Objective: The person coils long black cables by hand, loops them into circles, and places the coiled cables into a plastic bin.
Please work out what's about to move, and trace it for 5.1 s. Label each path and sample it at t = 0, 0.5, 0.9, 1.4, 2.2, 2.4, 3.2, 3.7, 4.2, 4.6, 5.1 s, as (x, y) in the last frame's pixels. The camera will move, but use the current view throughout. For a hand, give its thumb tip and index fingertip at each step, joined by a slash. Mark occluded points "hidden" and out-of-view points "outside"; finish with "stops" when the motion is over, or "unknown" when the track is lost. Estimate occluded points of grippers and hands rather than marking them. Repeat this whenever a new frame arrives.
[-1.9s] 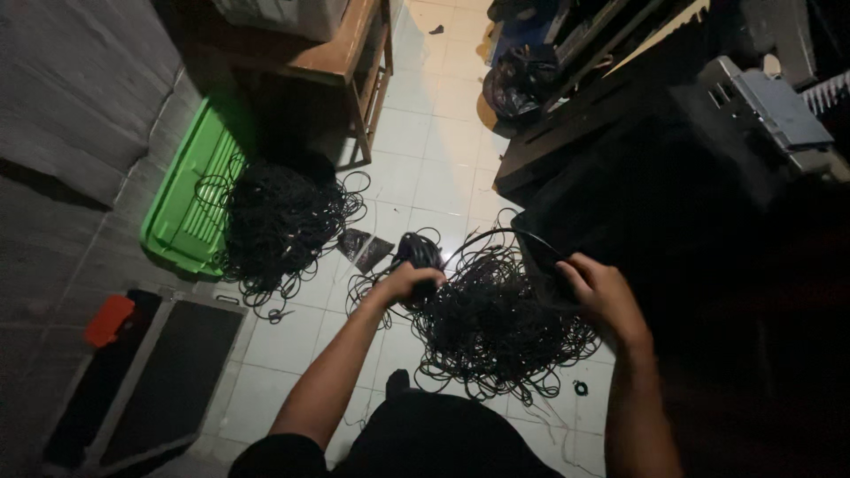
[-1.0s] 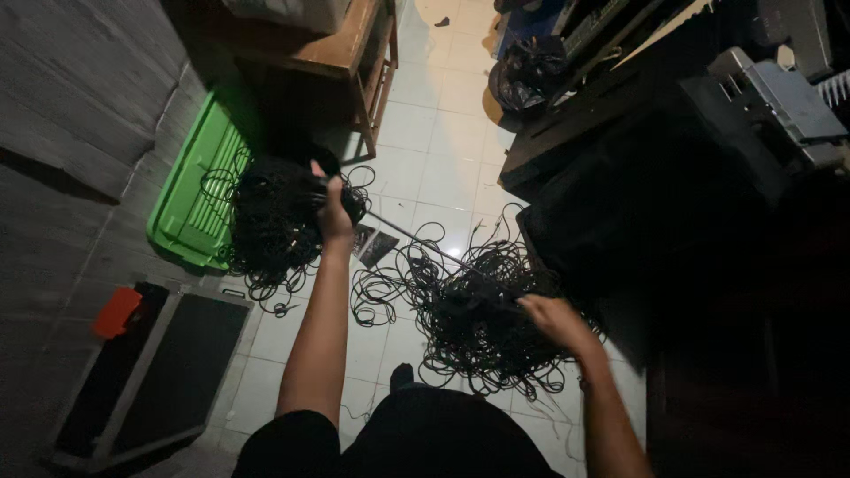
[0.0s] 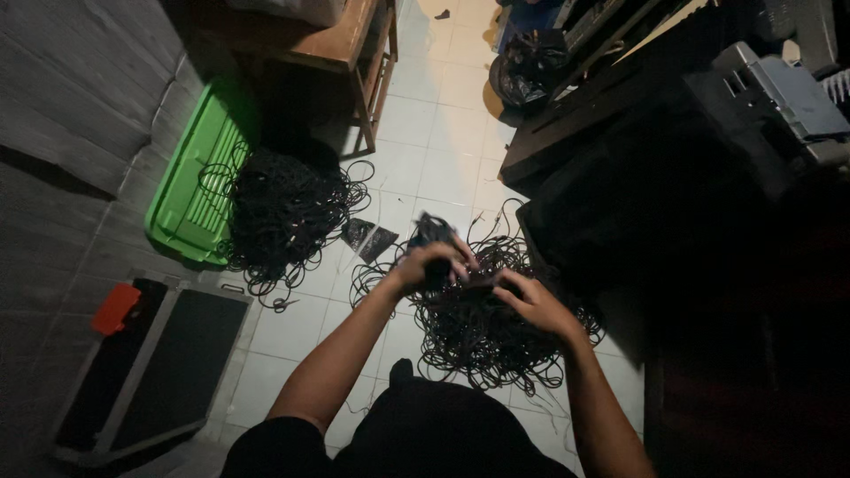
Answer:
black cable coil with silver connector: (434, 250) (428, 286) (452, 318) (466, 282) (487, 302) (442, 264) (448, 259) (430, 260) (381, 235) (445, 274) (477, 344)
left hand: (448, 251)/(458, 255) (445, 289)/(447, 295) (449, 354)/(464, 349) (462, 293)/(474, 296) (471, 305)/(487, 314) (428, 250)/(452, 259) (464, 275)/(473, 271) (418, 244)/(440, 245) (360, 200)/(376, 209) (474, 277)/(476, 276) (483, 347)/(501, 361)
right hand: (495, 297)/(493, 294) (626, 224)/(616, 236) (548, 243)/(545, 233) (517, 245)/(492, 235) (485, 284)/(467, 267) (484, 283)/(468, 279) (502, 254)/(486, 251) (467, 280)/(458, 284) (461, 341)/(461, 346) (502, 320)/(488, 306) (500, 309)/(505, 295)

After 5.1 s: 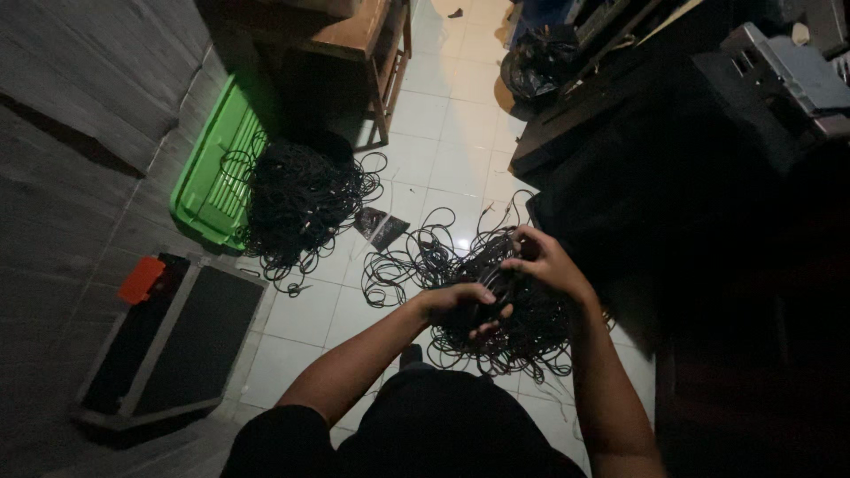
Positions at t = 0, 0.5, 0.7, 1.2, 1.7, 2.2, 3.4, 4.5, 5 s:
black cable coil with silver connector: (483, 300) (438, 231) (408, 201) (473, 250) (489, 278) (432, 185) (492, 267) (433, 182) (495, 254)
left hand: (489, 298)/(506, 315) (432, 229)/(448, 228) (423, 200)/(428, 192) (490, 274)/(483, 273) (491, 271)/(508, 297) (433, 170)/(447, 169) (490, 268)/(509, 280) (469, 201)/(458, 220) (488, 255)/(505, 277)
right hand: (506, 269)/(512, 256) (489, 281)/(484, 280) (479, 303)/(478, 298) (509, 293)/(504, 274) (521, 246)/(520, 243) (506, 260)/(501, 261) (535, 213)/(530, 213) (512, 250)/(501, 233) (519, 227)/(510, 221)

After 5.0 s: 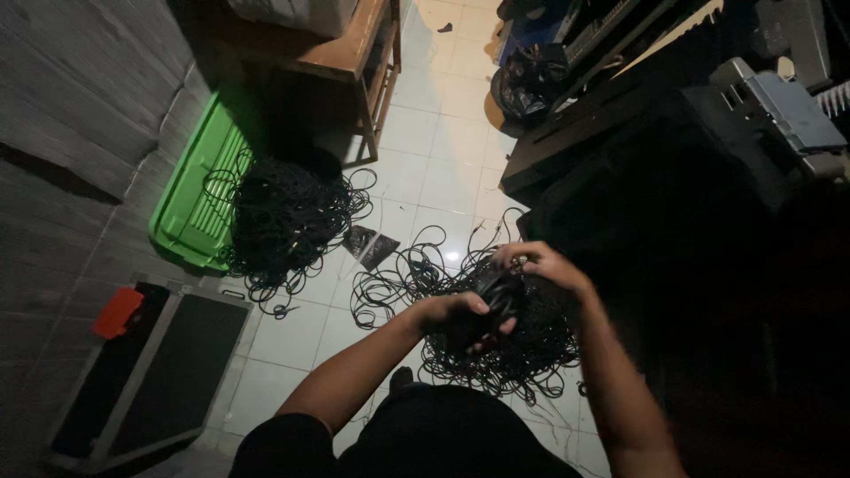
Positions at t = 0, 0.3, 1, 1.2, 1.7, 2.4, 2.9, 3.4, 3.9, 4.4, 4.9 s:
black cable coil with silver connector: (491, 303) (472, 267) (401, 209) (413, 218) (470, 324) (474, 302) (467, 301) (469, 299) (476, 298) (516, 318) (501, 334)
left hand: (485, 311)/(502, 330) (458, 267)/(485, 284) (425, 204)/(426, 202) (446, 220)/(441, 236) (483, 334)/(498, 327) (459, 258)/(495, 294) (454, 276)/(483, 301) (435, 262)/(467, 290) (462, 256)/(490, 297) (492, 281)/(502, 286) (501, 328)/(495, 315)
right hand: (515, 271)/(505, 263) (481, 282)/(473, 277) (472, 292)/(463, 275) (476, 304)/(461, 282) (469, 311)/(464, 291) (474, 284)/(472, 270) (484, 286)/(476, 264) (498, 292)/(478, 285) (501, 296)/(488, 297) (544, 313)/(537, 299) (520, 317)/(513, 306)

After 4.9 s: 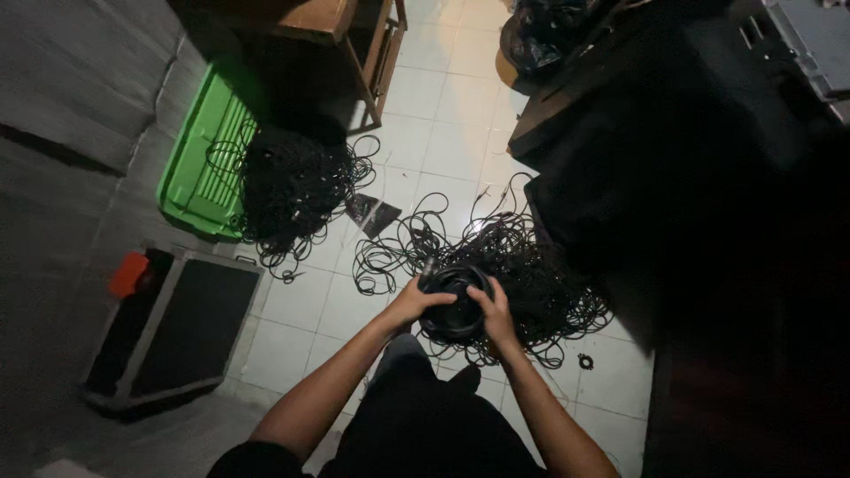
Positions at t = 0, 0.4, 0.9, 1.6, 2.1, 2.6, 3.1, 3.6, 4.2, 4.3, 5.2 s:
black cable coil with silver connector: (456, 304) (413, 267) (364, 177) (416, 23) outside outside outside outside outside outside outside
left hand: (452, 298)/(452, 285) (407, 262)/(408, 256) (352, 165)/(354, 161) (411, 15)/(404, 16) outside outside outside outside outside outside outside
right hand: (475, 287)/(473, 276) (429, 254)/(437, 246) (383, 168)/(391, 163) (423, 12)/(421, 19) outside outside outside outside outside outside outside

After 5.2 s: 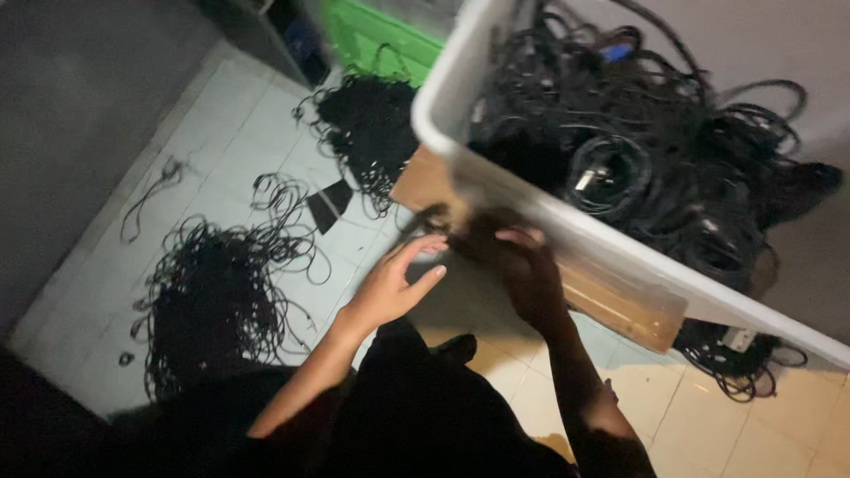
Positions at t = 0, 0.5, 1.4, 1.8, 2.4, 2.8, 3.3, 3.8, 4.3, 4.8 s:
left hand: (440, 274)/(440, 240) (230, 286)/(218, 264) (128, 158)/(139, 154) (113, 124)/(114, 121) outside outside outside outside outside outside
right hand: (501, 264)/(503, 238) (302, 247)/(290, 235) (213, 122)/(212, 131) (202, 81)/(209, 94) (51, 54)/(54, 64) outside outside outside outside outside

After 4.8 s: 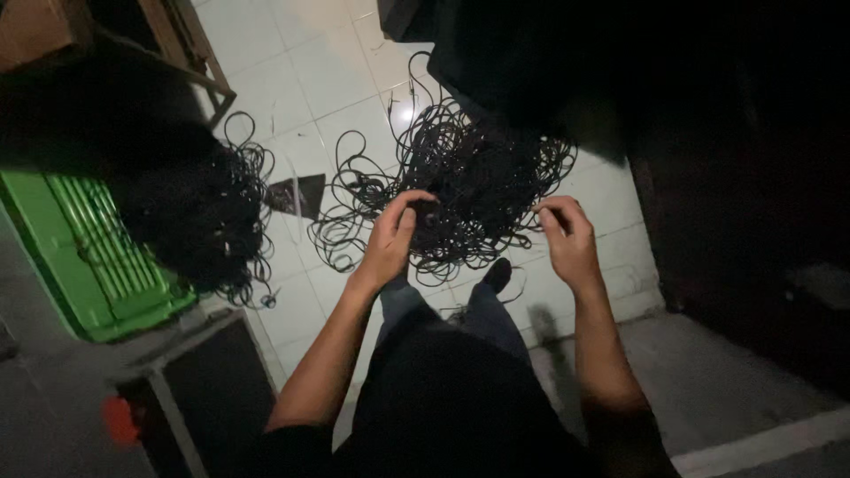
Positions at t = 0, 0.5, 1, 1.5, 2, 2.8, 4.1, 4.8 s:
long loose black cable: hidden hidden hidden hidden hidden (444, 236) (408, 244) (353, 249)
left hand: (417, 204)/(432, 196) (434, 208)/(434, 205) (426, 208)/(426, 207) (422, 223)/(421, 221) (425, 216)/(426, 214) (443, 244)/(439, 224) (375, 289)/(375, 307) (269, 301)/(307, 304)
right hand: (548, 204)/(543, 204) (503, 192)/(502, 192) (448, 187)/(445, 180) unknown

